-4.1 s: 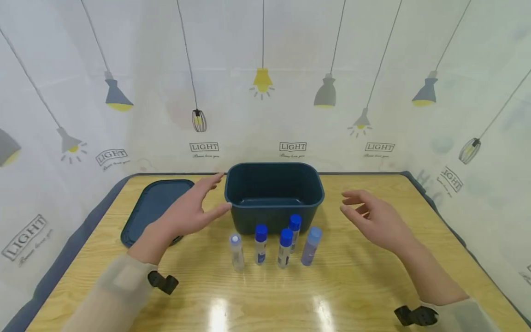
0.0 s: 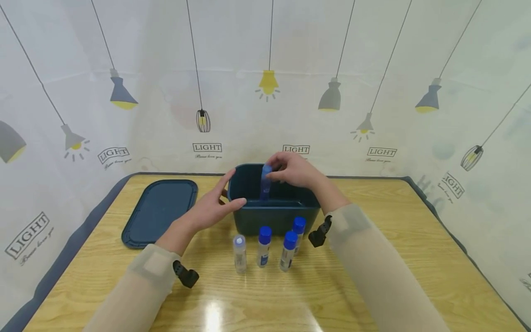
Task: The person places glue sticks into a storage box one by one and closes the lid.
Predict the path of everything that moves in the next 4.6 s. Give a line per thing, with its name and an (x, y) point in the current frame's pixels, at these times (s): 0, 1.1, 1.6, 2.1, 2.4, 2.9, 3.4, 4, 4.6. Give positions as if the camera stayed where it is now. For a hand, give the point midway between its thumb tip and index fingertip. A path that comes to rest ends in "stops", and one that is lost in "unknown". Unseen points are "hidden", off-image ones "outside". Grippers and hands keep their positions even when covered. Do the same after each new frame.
right hand: (267, 172) (260, 179) (258, 178) (258, 177) (258, 176) (261, 168) (274, 158) (299, 200) (302, 221)

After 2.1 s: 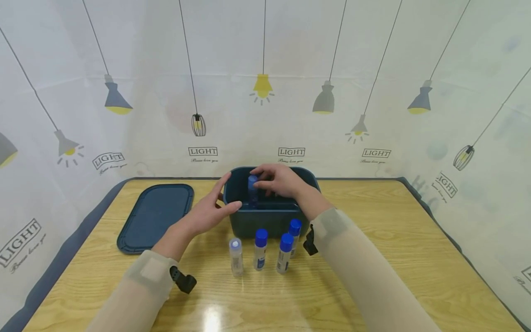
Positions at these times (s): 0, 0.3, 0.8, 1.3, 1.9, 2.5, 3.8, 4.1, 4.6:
clear glue stick with dark blue cap: (295, 236) (295, 236) (295, 236) (295, 236) (295, 236) (295, 236) (296, 239) (301, 242) (309, 236)
right hand: (253, 179) (254, 178) (256, 170) (269, 160) (294, 202) (298, 223) (296, 228) (300, 229) (308, 224)

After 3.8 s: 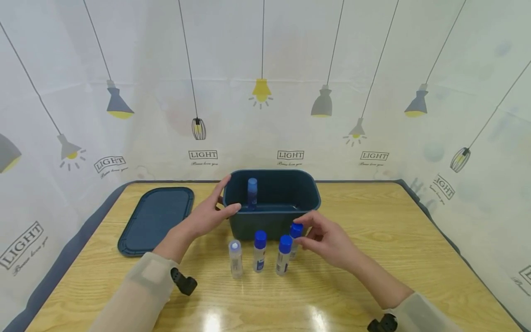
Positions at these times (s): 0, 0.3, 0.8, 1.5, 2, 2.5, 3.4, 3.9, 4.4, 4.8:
clear glue stick with dark blue cap: (295, 241) (300, 244) (307, 238) (314, 222) (314, 209) (306, 186) (278, 180) (269, 184) (269, 193) (269, 194)
right hand: (295, 229) (299, 231) (307, 226) (315, 208) (315, 195) (307, 171) (277, 166) (269, 172) (269, 182) (269, 183)

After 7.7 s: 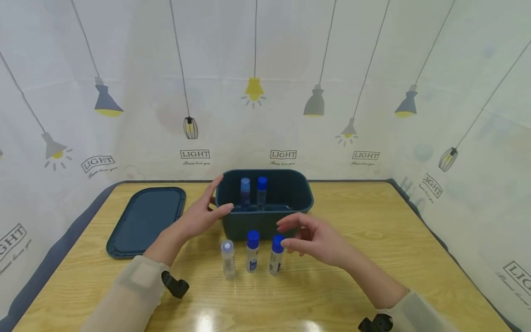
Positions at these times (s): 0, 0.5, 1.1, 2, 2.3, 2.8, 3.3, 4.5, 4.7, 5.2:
clear glue stick with dark blue cap: (276, 255) (276, 255) (277, 255) (290, 229) (297, 212) (300, 186) (294, 176) (280, 186) (279, 188) (280, 194)
right hand: (280, 231) (278, 240) (279, 241) (292, 215) (301, 198) (304, 172) (296, 164) (280, 173) (280, 176) (280, 182)

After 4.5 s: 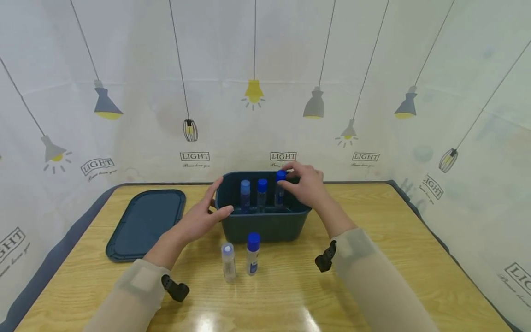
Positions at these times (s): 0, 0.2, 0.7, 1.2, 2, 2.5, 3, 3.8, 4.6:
right hand: (280, 175) (280, 177) (280, 183) (281, 183) (283, 174) (283, 167) (268, 203) (252, 239) (254, 240)

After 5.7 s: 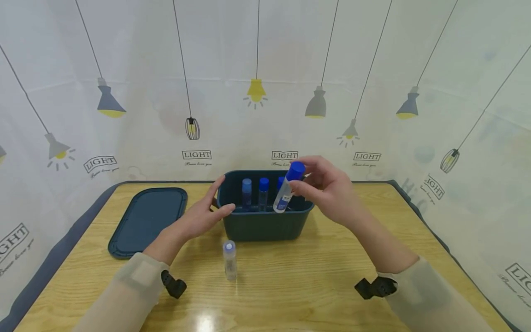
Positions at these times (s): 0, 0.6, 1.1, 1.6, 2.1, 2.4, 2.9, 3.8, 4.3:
clear glue stick with dark blue cap: (289, 187) (291, 184) (274, 192) (267, 195) (258, 198) (255, 199) (251, 203) stops
right hand: (291, 176) (290, 173) (274, 181) (266, 186) (257, 188) (254, 190) (250, 194) stops

